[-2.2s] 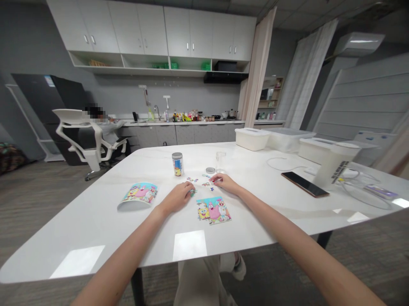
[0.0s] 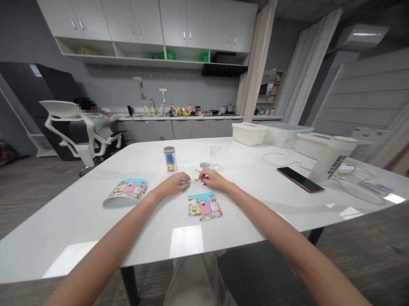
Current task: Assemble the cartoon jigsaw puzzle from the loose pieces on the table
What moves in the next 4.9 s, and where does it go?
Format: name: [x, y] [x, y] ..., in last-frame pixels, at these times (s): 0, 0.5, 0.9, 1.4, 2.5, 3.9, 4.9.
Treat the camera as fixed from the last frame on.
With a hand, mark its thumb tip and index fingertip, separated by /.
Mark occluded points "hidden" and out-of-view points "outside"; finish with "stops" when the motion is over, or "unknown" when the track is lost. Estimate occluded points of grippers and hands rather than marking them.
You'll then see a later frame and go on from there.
left hand: [190, 183]/[191, 181] [190, 184]/[191, 186] [192, 184]/[193, 183] [195, 183]/[195, 180] [194, 181]/[196, 179] [195, 183]/[194, 181] [182, 184]/[175, 185]
right hand: [204, 179]/[200, 181] [208, 177]/[201, 175] [203, 175]/[200, 169] [198, 177]/[198, 169] [197, 182]/[195, 173] [197, 181]/[196, 175] [197, 177]/[197, 171]

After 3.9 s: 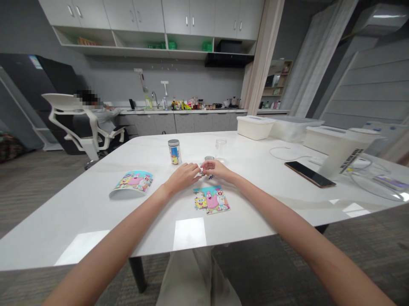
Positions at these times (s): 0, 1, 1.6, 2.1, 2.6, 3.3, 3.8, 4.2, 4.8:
left hand: [199, 176]/[199, 174] [186, 178]/[179, 179] [180, 176]/[178, 178] [170, 170]/[173, 171] [181, 177]/[178, 177] [186, 174]/[187, 172] [183, 174]/[187, 176] [187, 176]/[188, 177] [187, 177]/[188, 179]

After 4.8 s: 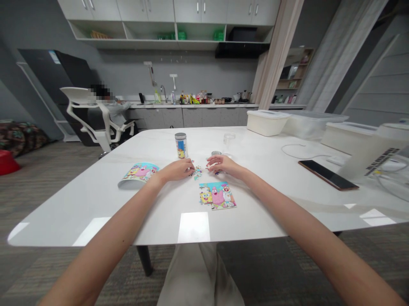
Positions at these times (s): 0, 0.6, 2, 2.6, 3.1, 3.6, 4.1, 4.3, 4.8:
left hand: [193, 170]/[194, 172] [193, 169]/[194, 168] [191, 169]/[192, 171] [190, 167]/[192, 169] [187, 167]/[188, 169] [191, 168]/[191, 171] [197, 175]/[195, 171] [198, 175]/[197, 170] [199, 173]/[199, 166]
right hand: [210, 170]/[208, 162] [208, 169]/[208, 163] [209, 170]/[207, 166] [207, 175]/[206, 173] [211, 170]/[208, 172] [223, 164]/[217, 161] [226, 164]/[222, 166] [222, 163]/[214, 164] [209, 169]/[205, 167]

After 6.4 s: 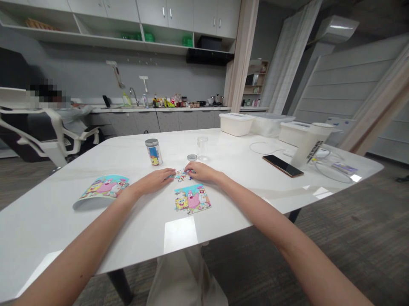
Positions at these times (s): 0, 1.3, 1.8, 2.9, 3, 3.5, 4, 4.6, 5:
left hand: [174, 179]/[177, 175] [170, 177]/[172, 176] [168, 175]/[170, 175] [162, 177]/[165, 178] [162, 177]/[166, 177] [163, 176]/[166, 177] [165, 177]/[172, 178] [165, 177]/[172, 175] [167, 179]/[169, 175]
right hand: [188, 173]/[183, 174] [192, 172]/[184, 174] [195, 171]/[185, 174] [200, 167]/[191, 170] [199, 167]/[191, 170] [199, 167]/[192, 170] [197, 169]/[192, 172] [205, 167]/[198, 168] [201, 167]/[197, 170]

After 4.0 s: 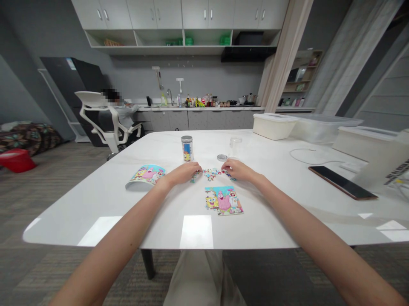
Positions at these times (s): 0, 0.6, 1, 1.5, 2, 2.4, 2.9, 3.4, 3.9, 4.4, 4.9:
small cartoon jigsaw piece: hidden hidden hidden hidden hidden hidden hidden [216, 173] [216, 172] [215, 172] [214, 187]
left hand: [196, 173]/[202, 174] [197, 173]/[203, 172] [199, 175]/[200, 171] [202, 180]/[209, 180] [202, 184]/[206, 184] [201, 182]/[203, 182] [202, 184]/[205, 183] [201, 182]/[203, 182] [202, 182]/[203, 181] [203, 182]/[204, 181] [213, 189]/[215, 187]
right hand: [228, 169]/[221, 172] [236, 168]/[228, 169] [232, 168]/[227, 171] [218, 174]/[212, 172] [219, 174]/[215, 173] [217, 176]/[213, 175] [216, 176]/[215, 176] [219, 174]/[218, 174] [213, 172]/[208, 173] [216, 174]/[214, 173] [216, 185]/[212, 180]

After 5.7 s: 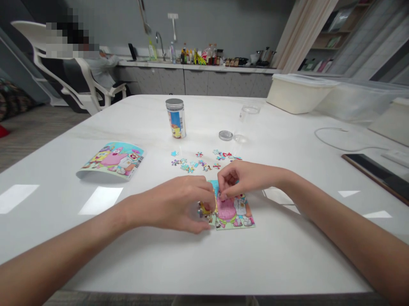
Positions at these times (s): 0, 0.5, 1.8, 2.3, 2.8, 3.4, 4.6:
small cartoon jigsaw piece: [206, 212] [208, 220] hidden hidden [213, 224] stops
left hand: [208, 224]/[211, 219] [208, 229]/[209, 223] [209, 229]/[205, 234] [211, 229]/[206, 238] [199, 192]/[203, 196] [202, 190]/[205, 190] [185, 175]/[190, 170]
right hand: [222, 200]/[226, 198] [225, 204]/[222, 202] [224, 203]/[221, 202] [224, 203]/[221, 203] [223, 199]/[223, 199] [233, 145]/[232, 145] [232, 161]/[226, 157]

